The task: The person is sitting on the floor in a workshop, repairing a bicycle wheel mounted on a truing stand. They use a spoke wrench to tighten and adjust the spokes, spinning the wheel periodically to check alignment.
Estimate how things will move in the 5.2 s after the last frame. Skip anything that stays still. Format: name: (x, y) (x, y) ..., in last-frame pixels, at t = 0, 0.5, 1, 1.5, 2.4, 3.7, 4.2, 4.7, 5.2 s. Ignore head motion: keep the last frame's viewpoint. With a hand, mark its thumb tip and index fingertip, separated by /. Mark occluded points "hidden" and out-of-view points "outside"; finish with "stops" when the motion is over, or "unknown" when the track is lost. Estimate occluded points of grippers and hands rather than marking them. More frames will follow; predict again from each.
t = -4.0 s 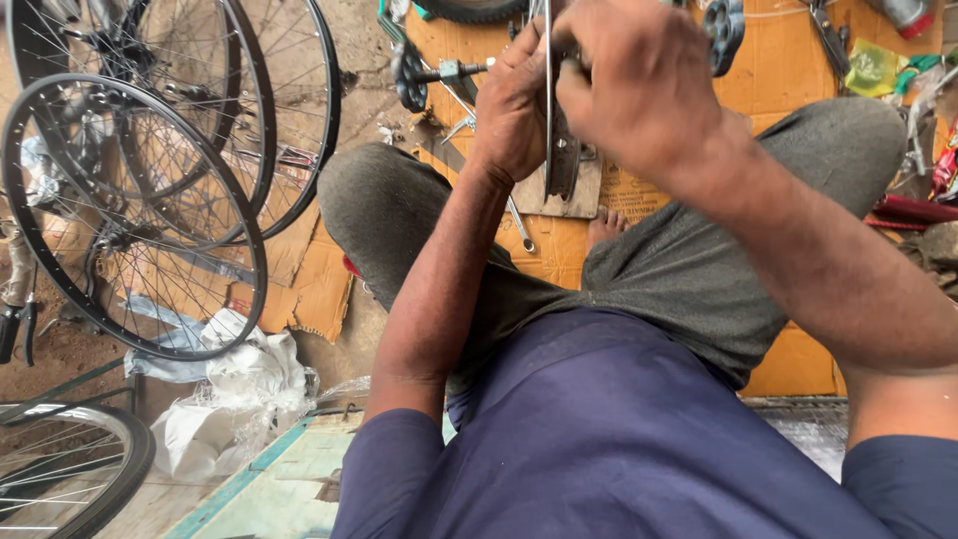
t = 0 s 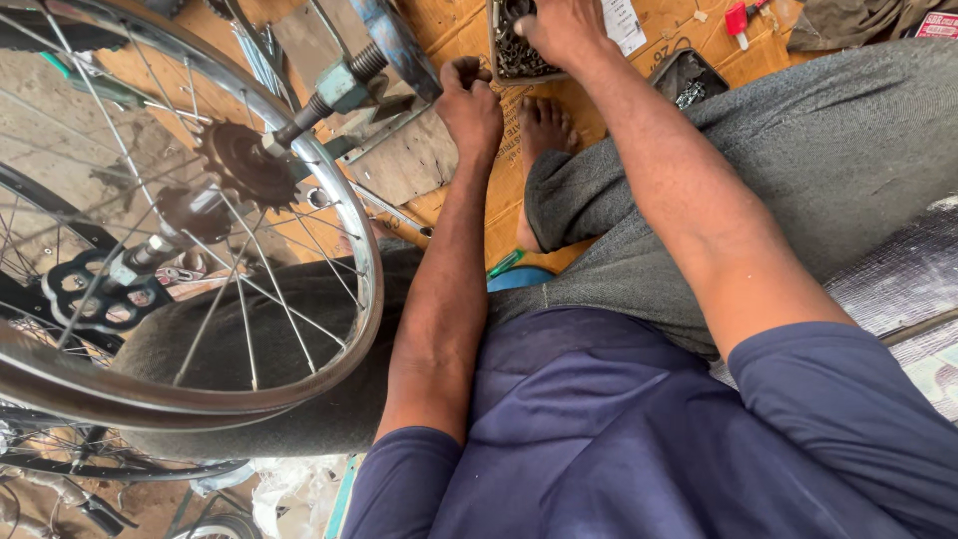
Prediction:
left hand: (475, 81)/(474, 66) (497, 96)/(501, 82) (491, 97)/(496, 79) (480, 90)/(484, 78) (482, 93)/(485, 87) (479, 86)/(480, 78) stops
right hand: (521, 26)/outside (532, 55)/(507, 38) (535, 44)/(520, 37) (557, 36)/(536, 24) (545, 49)/(534, 33) (516, 115)/(499, 69) (555, 41)/(553, 26) (558, 48)/(558, 34) (583, 31)/(578, 15)

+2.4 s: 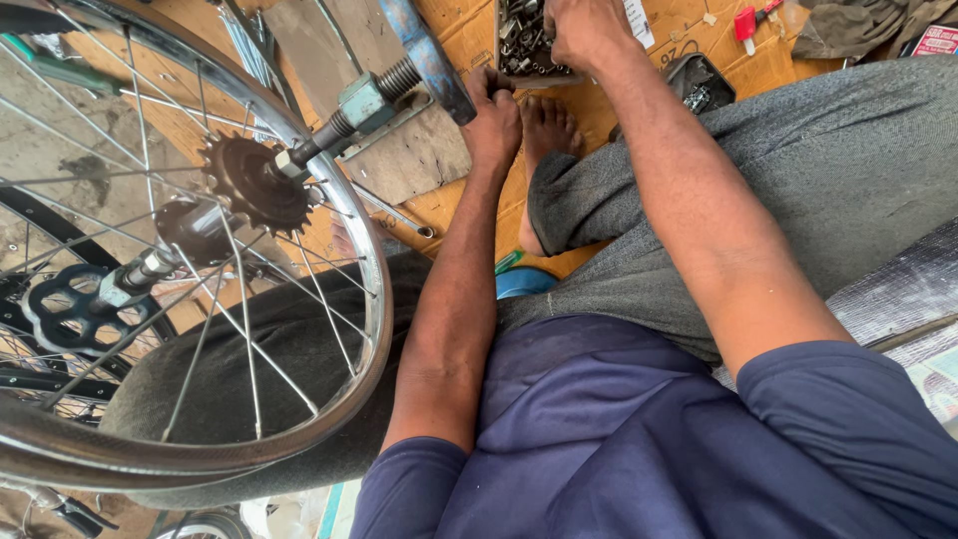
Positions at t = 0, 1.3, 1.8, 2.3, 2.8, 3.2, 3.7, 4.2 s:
left hand: (498, 93)/(501, 87) (495, 85)/(497, 76) (494, 83)/(497, 75) (498, 79)/(496, 73) (494, 79)/(495, 69) (495, 68)/(497, 73) stops
right hand: (565, 47)/(554, 30) (532, 116)/(516, 66) (576, 40)/(574, 24) (578, 46)/(579, 31) (606, 30)/(601, 13) (609, 33)/(599, 11) (611, 16)/(606, 15) (604, 8)/(597, 16)

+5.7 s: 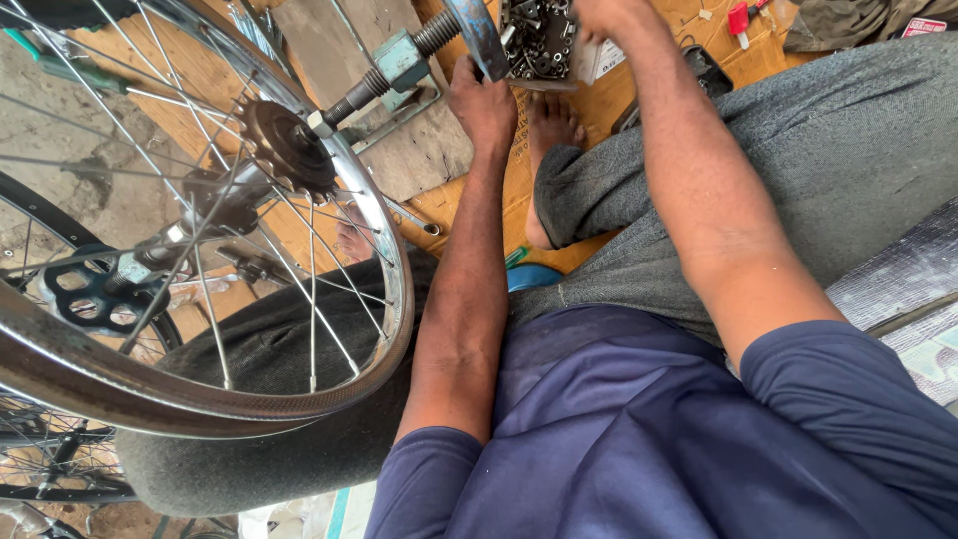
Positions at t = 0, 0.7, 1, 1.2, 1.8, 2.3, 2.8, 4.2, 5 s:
small silver spoked bicycle wheel: (222, 202) (222, 202) (222, 202) (222, 202) (222, 202) (222, 202) (222, 202) (260, 257) (249, 263)
plastic tub of nuts and bolts: (542, 42) (548, 39) (549, 44) (543, 41) (536, 77) (525, 124) stops
left hand: (492, 58)/(491, 66) (496, 61)/(495, 64) (494, 70)/(496, 64) (493, 71)/(496, 63) (546, 46)/(539, 29) (263, 487)/(221, 507) (59, 278)/(105, 251) (188, 380)/(168, 306) (167, 404)/(162, 310)
right hand: (581, 14)/(574, 17) (587, 6)/outside (572, 16)/(570, 15) (566, 17)/(563, 17) (553, 23)/(555, 11) (469, 170)/(452, 163) (327, 133)/(384, 165) (241, 240)/(207, 235) (258, 227)/(265, 236)

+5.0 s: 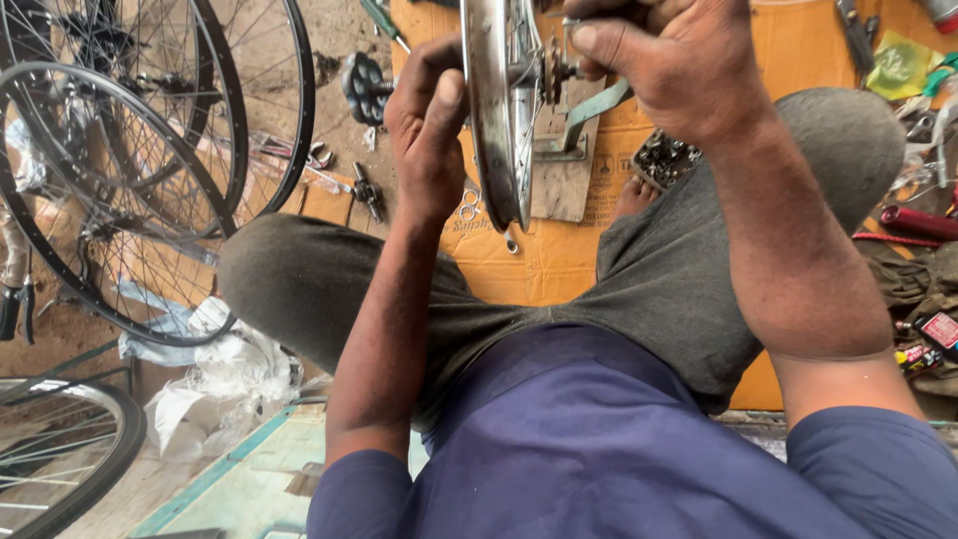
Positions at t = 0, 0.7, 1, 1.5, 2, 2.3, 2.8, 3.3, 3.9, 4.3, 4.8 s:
small silver spoked bicycle wheel: (501, 78) (510, 72) (519, 70) (539, 77) (543, 61) (545, 70) stops
small metal spoke nipple: (570, 21) (578, 16) (578, 14) (556, 25) (528, 61) hidden hidden hidden hidden hidden hidden
left hand: (448, 86)/(471, 48) (429, 75)/(455, 62) (419, 86)/(465, 76) (488, 70)/(502, 47) (512, 70)/(544, 66) (509, 59)/(555, 56) (517, 42)/(547, 38) (518, 36)/(555, 39) (527, 34)/(554, 29) (517, 54)/(549, 45) (528, 47)/(559, 40)
right hand: (587, 28)/(585, 35) (592, 16)/(587, 4) (589, 18)/(585, 0) (571, 26)/(564, 12) (536, 63)/(529, 41) (538, 60)/(531, 41) (524, 44)/(524, 33) (527, 40)/(530, 17) (531, 59)/(521, 38) (533, 54)/(536, 48) (542, 75)/(554, 62)

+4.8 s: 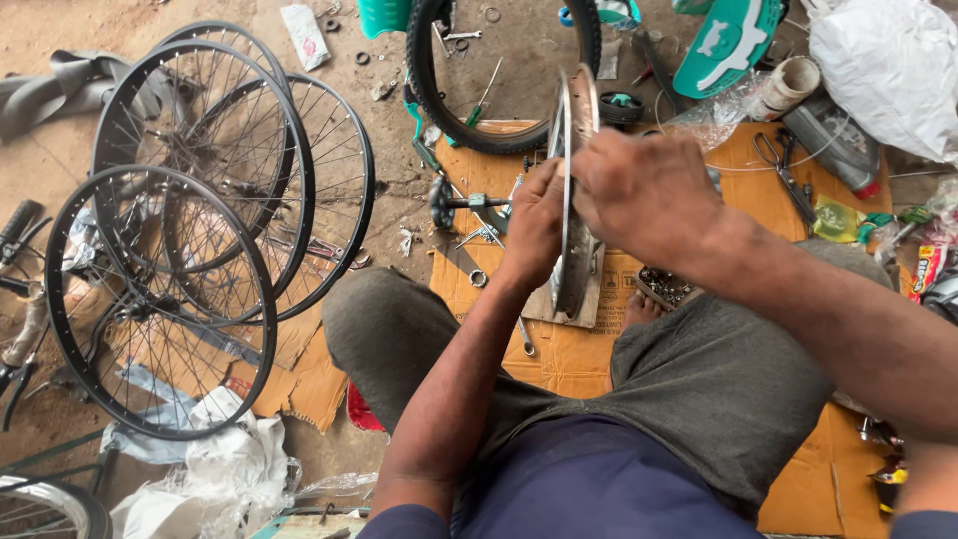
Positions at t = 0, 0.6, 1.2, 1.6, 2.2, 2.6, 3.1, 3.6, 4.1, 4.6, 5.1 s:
small silver spoked bicycle wheel: (575, 192) (572, 192) (575, 194) (569, 193) (566, 199) (563, 193) (551, 185) (554, 179) (563, 186) (565, 182) (571, 186)
right hand: (587, 189)/(596, 181) (588, 184)/(602, 177) (586, 188)/(597, 176) (590, 187)/(599, 180) (581, 190)/(590, 174) (573, 198)/(586, 177) (557, 201)/(569, 177) (566, 179)/(582, 164) (574, 187)/(574, 174) (576, 176)/(574, 165) (575, 171)/(575, 165)

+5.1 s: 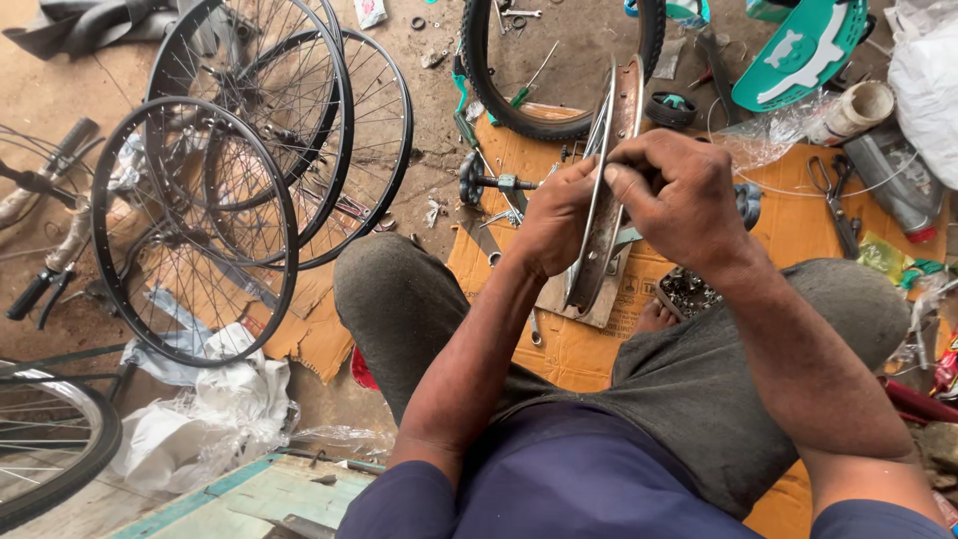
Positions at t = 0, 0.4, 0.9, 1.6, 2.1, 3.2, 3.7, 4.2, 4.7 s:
small silver spoked bicycle wheel: (606, 183) (611, 180) (604, 173) (608, 175) (610, 177) (593, 197) (573, 196) stops
small round metal spoke wrench: hidden hidden hidden hidden hidden hidden (482, 237) (528, 241) (589, 246)
left hand: (599, 165)/(629, 163) (613, 162)/(640, 160) (609, 144)/(630, 158) (625, 163)/(641, 165) (603, 162)/(632, 164) (505, 260)/(501, 252) (500, 234)/(491, 239) (562, 260)/(557, 258) (559, 255)/(559, 250)
right hand: (613, 167)/(614, 160) (635, 149)/(627, 141) (620, 166)/(614, 142) (650, 158)/(646, 154) (633, 177)/(623, 168) (592, 286)/(583, 278) (593, 261)/(589, 245) (584, 257)/(577, 237) (596, 238)/(591, 227)

